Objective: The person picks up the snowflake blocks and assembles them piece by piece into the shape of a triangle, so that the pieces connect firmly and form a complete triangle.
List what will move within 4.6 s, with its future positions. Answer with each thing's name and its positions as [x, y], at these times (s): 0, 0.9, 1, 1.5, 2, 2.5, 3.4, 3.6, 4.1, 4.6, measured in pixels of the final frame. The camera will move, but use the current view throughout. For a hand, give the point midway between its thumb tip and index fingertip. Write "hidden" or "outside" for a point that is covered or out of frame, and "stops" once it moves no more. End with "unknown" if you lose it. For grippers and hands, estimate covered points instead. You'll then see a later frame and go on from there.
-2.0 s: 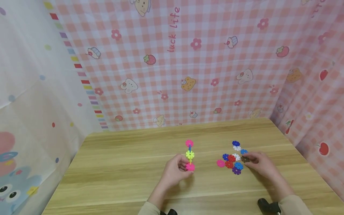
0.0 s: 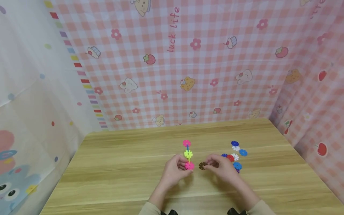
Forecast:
brown snowflake block: [203, 166] [197, 165] [197, 164] [195, 164] stops
right hand: [202, 162] [197, 163] [196, 162] [206, 160] [227, 157] [234, 161] [234, 163] [233, 162] [233, 162] [232, 156]

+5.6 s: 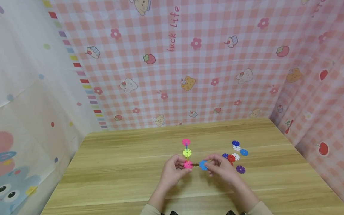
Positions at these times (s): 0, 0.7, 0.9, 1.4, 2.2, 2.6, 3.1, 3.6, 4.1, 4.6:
pink, blue and yellow snowflake block chain: [187, 153] [188, 154] [189, 154] [189, 154] [189, 151] [189, 148] [184, 150] [184, 151] [180, 151] [181, 151]
brown snowflake block: [195, 165] [195, 166] [195, 166] [194, 166] [195, 162] [194, 160] [190, 162] [190, 162] [187, 163] [187, 163]
light blue snowflake block: [204, 165] [202, 167] [202, 166] [201, 166] [201, 163] [201, 161] [196, 163] [196, 164] [192, 165] [192, 165]
right hand: [202, 160] [200, 162] [200, 161] [199, 161] [201, 158] [201, 156] [198, 160] [198, 160] [218, 158] [234, 164]

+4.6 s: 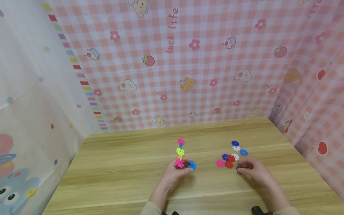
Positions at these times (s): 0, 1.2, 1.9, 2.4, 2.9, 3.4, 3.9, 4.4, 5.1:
purple snowflake block: [240, 170] [207, 169] [200, 168] [200, 168] [201, 166] [201, 166] [199, 165] [197, 164] [195, 164]
right hand: [233, 164] [206, 165] [198, 165] [199, 164] [199, 163] [199, 162] [198, 162] stops

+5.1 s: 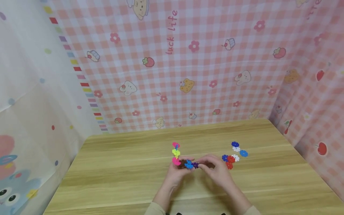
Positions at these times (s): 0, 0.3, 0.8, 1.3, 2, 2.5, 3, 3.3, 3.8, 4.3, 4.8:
red snowflake block: [231, 159] [231, 159] [231, 159] [231, 159] [229, 158] [229, 160] [225, 163] [211, 166] [202, 168] stops
right hand: [197, 161] [210, 159] [222, 158] [227, 156] [226, 156] [228, 157] [222, 159] [208, 161] [199, 163] stops

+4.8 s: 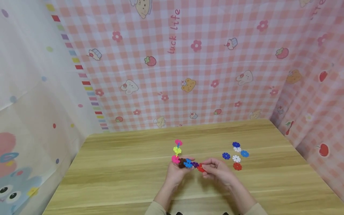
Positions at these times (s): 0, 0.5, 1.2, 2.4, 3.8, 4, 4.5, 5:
pink, blue and yellow snowflake block chain: [177, 150] [178, 152] [176, 149] [176, 150] [171, 150] stops
purple snowflake block: [195, 164] [196, 166] [194, 162] [195, 165] [191, 164] stops
red snowflake block: [202, 167] [203, 168] [202, 166] [200, 168] [197, 164] [197, 165] stops
right hand: [200, 164] [199, 163] [200, 162] [198, 164] [197, 161] [197, 161] [213, 160] [234, 160]

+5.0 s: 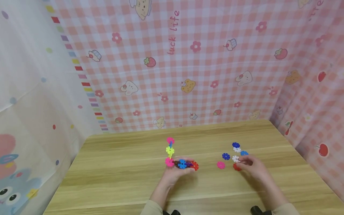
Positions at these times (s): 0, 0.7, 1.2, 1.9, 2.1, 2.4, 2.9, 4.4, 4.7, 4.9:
pink, blue and yellow snowflake block chain: [170, 151] [170, 152] [170, 152] [171, 152] [170, 152] [170, 152] [171, 153] [184, 152] [182, 157] [181, 158]
brown snowflake block: [176, 163] [176, 163] [177, 164] [177, 164] [177, 164] [177, 163] [178, 164] [191, 162] [191, 169] [189, 170]
light blue snowflake block: [182, 164] [182, 165] [182, 165] [183, 165] [183, 164] [183, 164] [184, 164] [197, 162] [197, 167] [196, 169]
purple snowflake block: [189, 165] [189, 165] [189, 165] [190, 165] [190, 164] [190, 165] [190, 164] [203, 162] [203, 166] [202, 167]
red snowflake block: [195, 166] [195, 166] [195, 166] [196, 167] [196, 166] [195, 166] [196, 165] [209, 163] [208, 166] [207, 166]
white snowflake block: [236, 159] [234, 160] [231, 160] [224, 160] [213, 163] [204, 166] [203, 165] [214, 162] [214, 164] [213, 165]
left hand: [192, 162] [192, 163] [192, 163] [192, 162] [192, 163] [193, 162] [193, 162] [181, 157] [179, 152] [178, 151]
right hand: [234, 160] [233, 158] [227, 157] [222, 155] [212, 159] [203, 163] [201, 163] [213, 160] [213, 161] [212, 163]

